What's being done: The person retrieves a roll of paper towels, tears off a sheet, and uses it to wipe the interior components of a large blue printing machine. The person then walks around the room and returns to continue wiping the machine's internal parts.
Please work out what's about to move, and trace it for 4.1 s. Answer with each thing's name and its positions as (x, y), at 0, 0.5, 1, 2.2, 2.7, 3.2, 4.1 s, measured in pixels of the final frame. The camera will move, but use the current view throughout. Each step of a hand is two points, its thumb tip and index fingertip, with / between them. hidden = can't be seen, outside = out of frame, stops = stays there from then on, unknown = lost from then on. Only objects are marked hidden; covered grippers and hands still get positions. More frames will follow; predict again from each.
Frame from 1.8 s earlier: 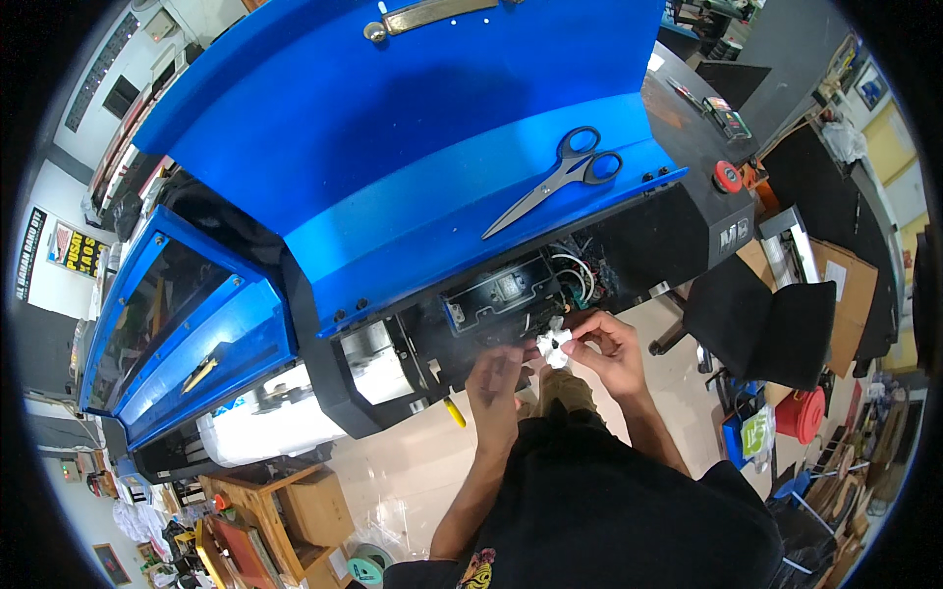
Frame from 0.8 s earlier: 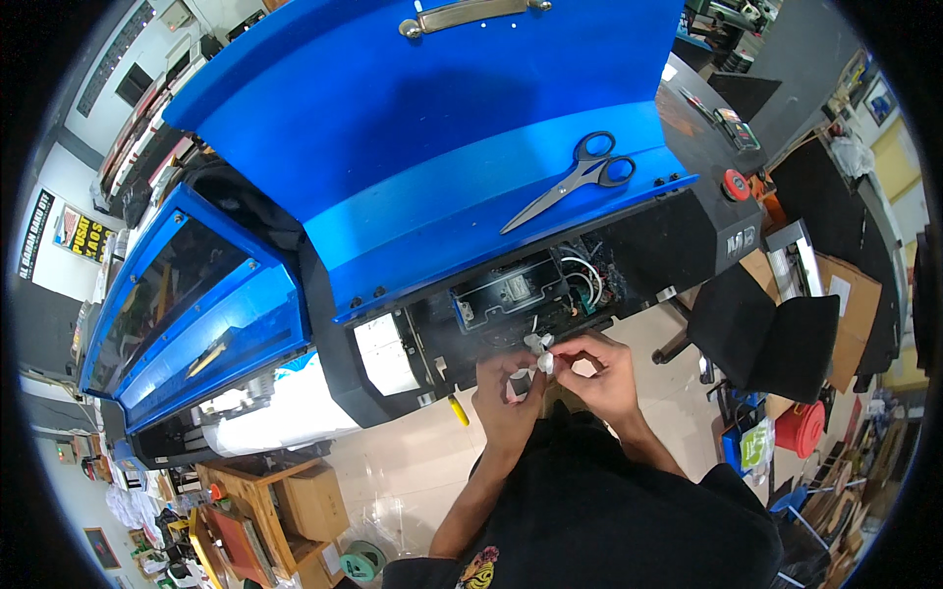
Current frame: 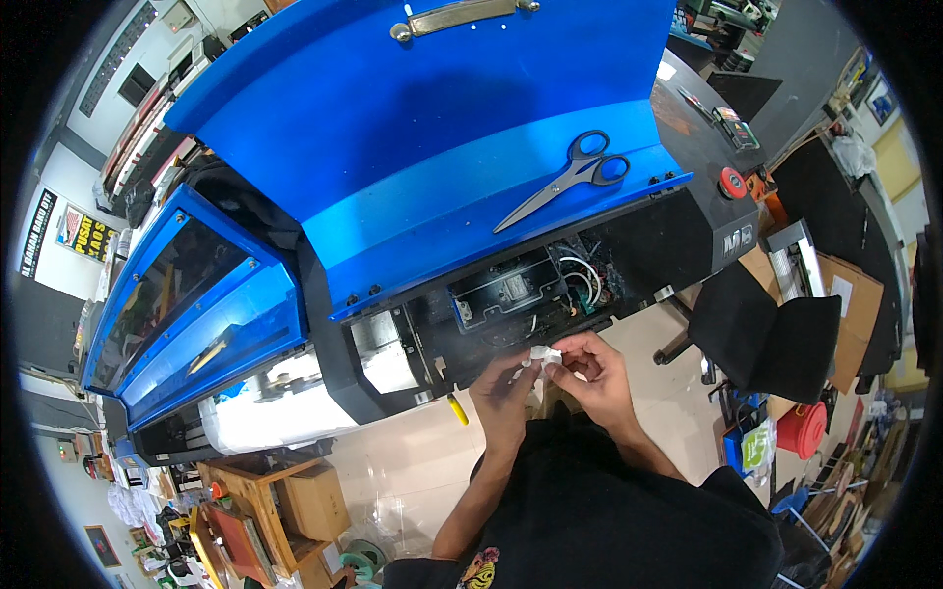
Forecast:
crumpled white paper towel: (545, 356) (532, 355) hidden hidden (473, 295) (521, 272) (490, 289)
left hand: (534, 367)/(528, 351) (519, 375)/(522, 359) (387, 365)/(349, 336) (379, 402)/(367, 373) stops
right hand: (552, 372)/(554, 350) (535, 379)/(531, 366) (505, 270)/(504, 257) (436, 272)/(435, 255) (476, 290)/(480, 287) (527, 267)/(527, 255) (493, 286)/(489, 280)

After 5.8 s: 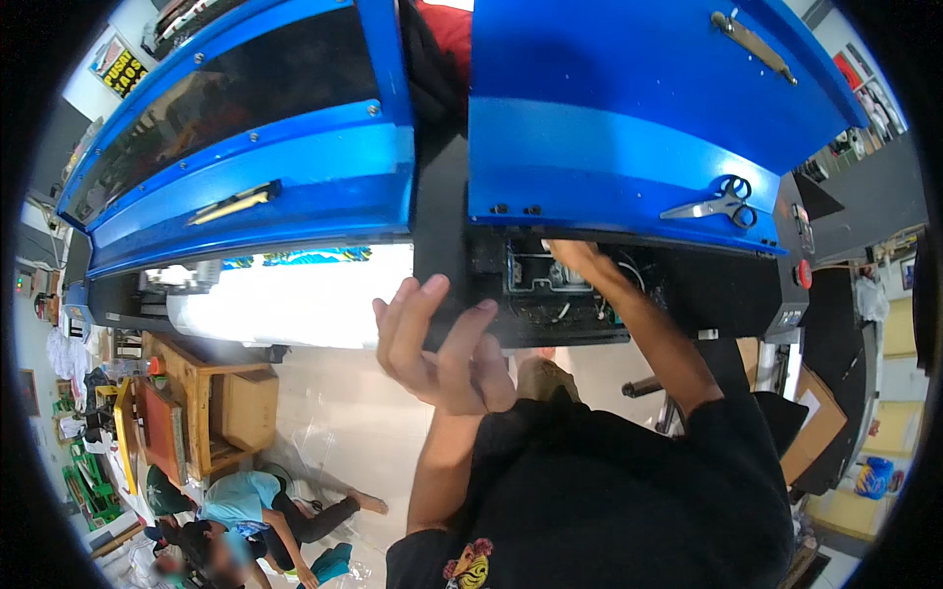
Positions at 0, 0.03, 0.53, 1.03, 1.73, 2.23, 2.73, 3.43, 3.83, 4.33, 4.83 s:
crumpled white paper towel: (545, 244) (545, 241) (550, 247) hidden hidden (543, 275) (568, 245) (547, 257) (549, 260) (574, 261) hidden
right hand: (546, 241)/(550, 239) (549, 241)/(554, 241) (556, 232)/(556, 225) (596, 230)/(595, 222) (550, 261)/(548, 258) (552, 271)/(547, 265) (565, 241)/(569, 228) (549, 254)/(550, 250) (551, 258)/(550, 257) (580, 264)/(581, 256) (578, 217)/(582, 208)

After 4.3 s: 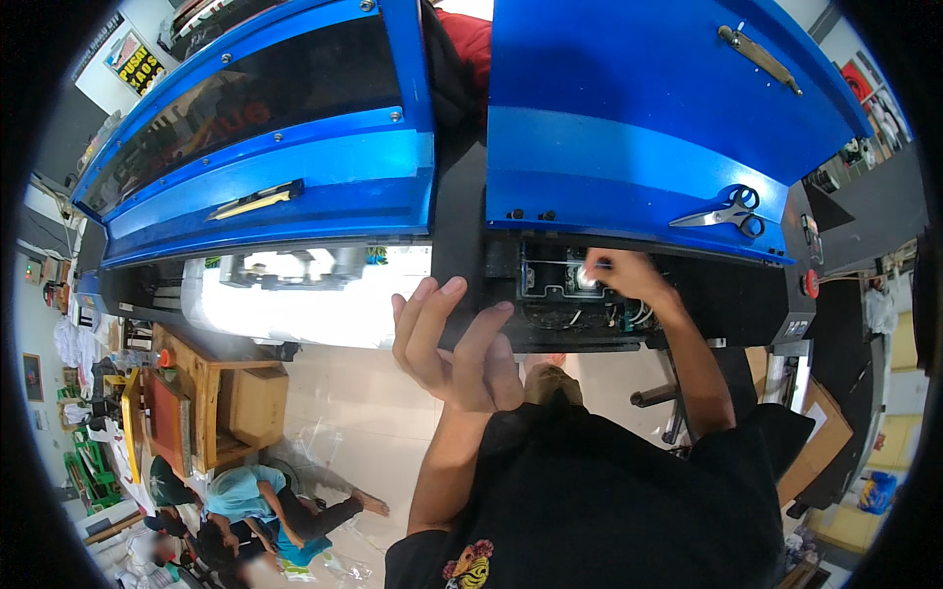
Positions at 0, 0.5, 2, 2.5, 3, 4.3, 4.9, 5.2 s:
crumpled white paper towel: (586, 274) hidden (630, 316) (618, 321) hidden hidden hidden hidden
left hand: (493, 342)/(500, 303) (487, 344)/(490, 308) (466, 332)/(448, 299) (432, 320)/(424, 289) (462, 326)/(444, 302) (478, 338)/(460, 309) stops
right hand: (592, 278)/(593, 269) (591, 231)/(595, 222) (639, 325)/(638, 311) (619, 330)/(618, 313) (595, 273)/(598, 266) (602, 271)/(602, 255) (596, 295)/(598, 296) (598, 295)/(602, 293)

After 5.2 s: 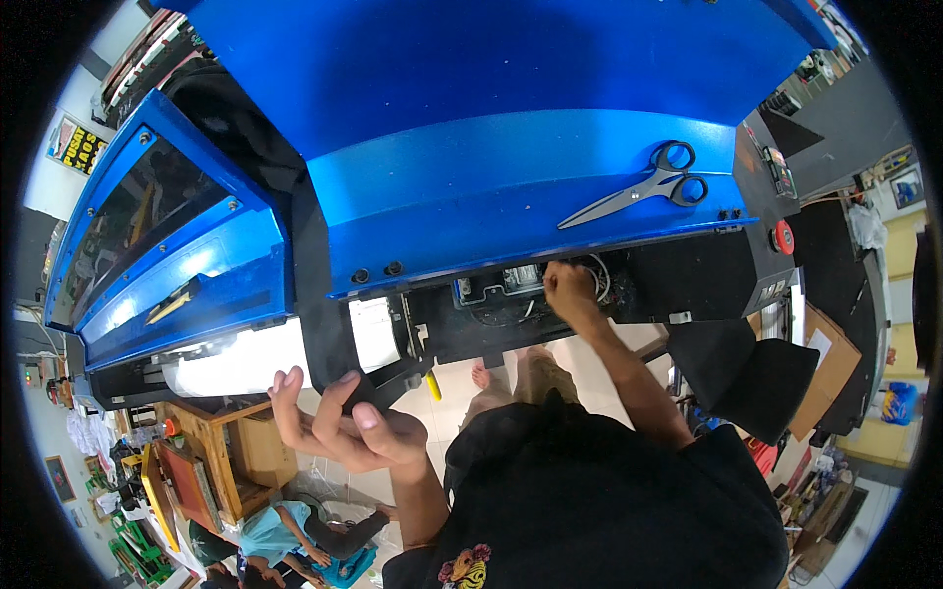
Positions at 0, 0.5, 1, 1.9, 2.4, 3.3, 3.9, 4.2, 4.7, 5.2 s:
crumpled white paper towel: hidden (559, 289) (539, 287) (544, 289) (547, 289) (541, 286) (541, 287) (541, 284) (540, 282) (509, 287)
right hand: (547, 280)/(552, 278) (556, 289)/(561, 282) (538, 291)/(544, 291) (545, 295)/(551, 291) (546, 291)/(551, 293) (540, 287)/(545, 284) (538, 288)/(544, 288) (540, 286)/(544, 286) (541, 282)/(544, 283) (515, 305)/(514, 293)

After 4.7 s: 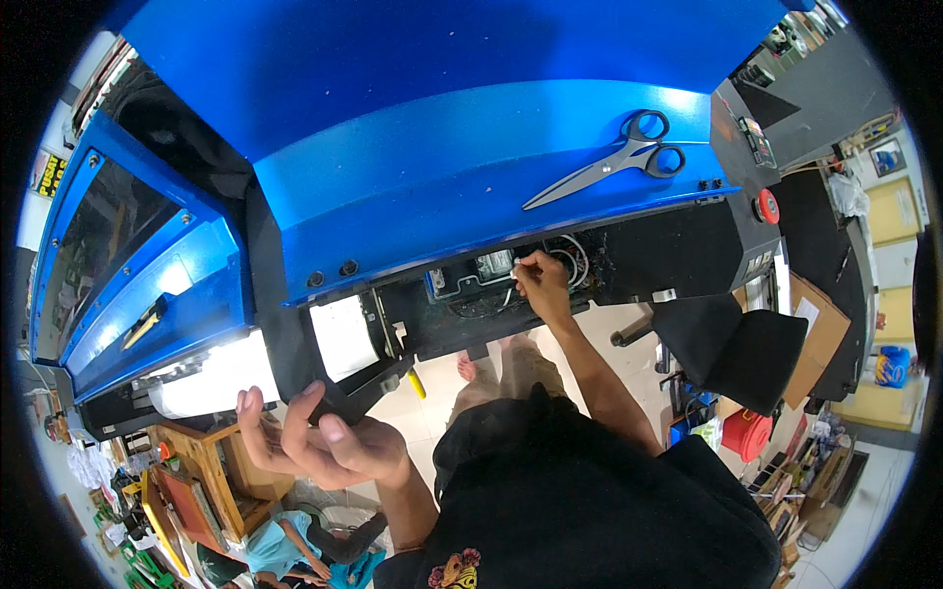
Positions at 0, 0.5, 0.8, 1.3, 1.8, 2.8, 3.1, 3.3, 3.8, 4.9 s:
crumpled white paper towel: (516, 269) (484, 276) (486, 278) (490, 280) (481, 271) (500, 304) (488, 284) (481, 271) (494, 298) (493, 283)
left hand: (317, 426)/(304, 387) (319, 422)/(314, 386) (321, 419)/(316, 387) (324, 427)/(317, 394) (329, 424)/(316, 391) (331, 422)/(321, 392) (328, 423)/(319, 391) (330, 420)/(319, 389) (333, 421)/(322, 391) (329, 414)/(316, 383)
right hand: (517, 269)/(521, 270) (491, 295)/(489, 283) (488, 293)/(484, 277) (491, 293)/(491, 282) (489, 293)/(488, 280) (502, 304)/(504, 297) (484, 291)/(486, 283) (481, 291)/(483, 280) (499, 307)/(499, 301) (492, 291)/(493, 283)

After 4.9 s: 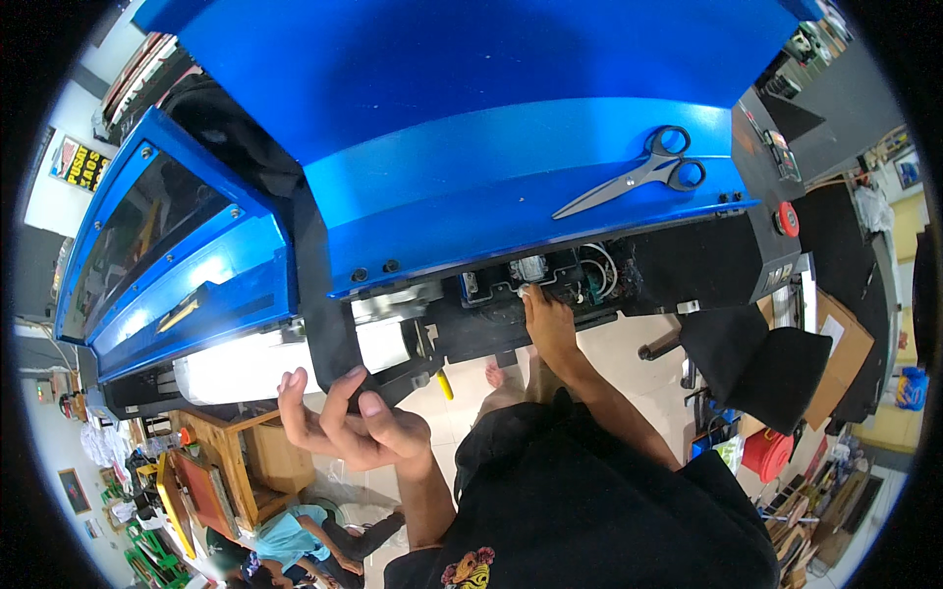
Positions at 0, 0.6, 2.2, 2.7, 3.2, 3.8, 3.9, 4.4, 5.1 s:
crumpled white paper towel: (525, 290) hidden hidden hidden hidden hidden hidden hidden (559, 239)
right hand: (523, 298)/(524, 290) (475, 260)/(477, 258) (480, 232)/(477, 222) (506, 249)/(499, 236) (515, 224)/(512, 194) (466, 234)/(465, 220) (463, 235)/(463, 221) (468, 236)/(466, 224) (557, 239)/(555, 219)

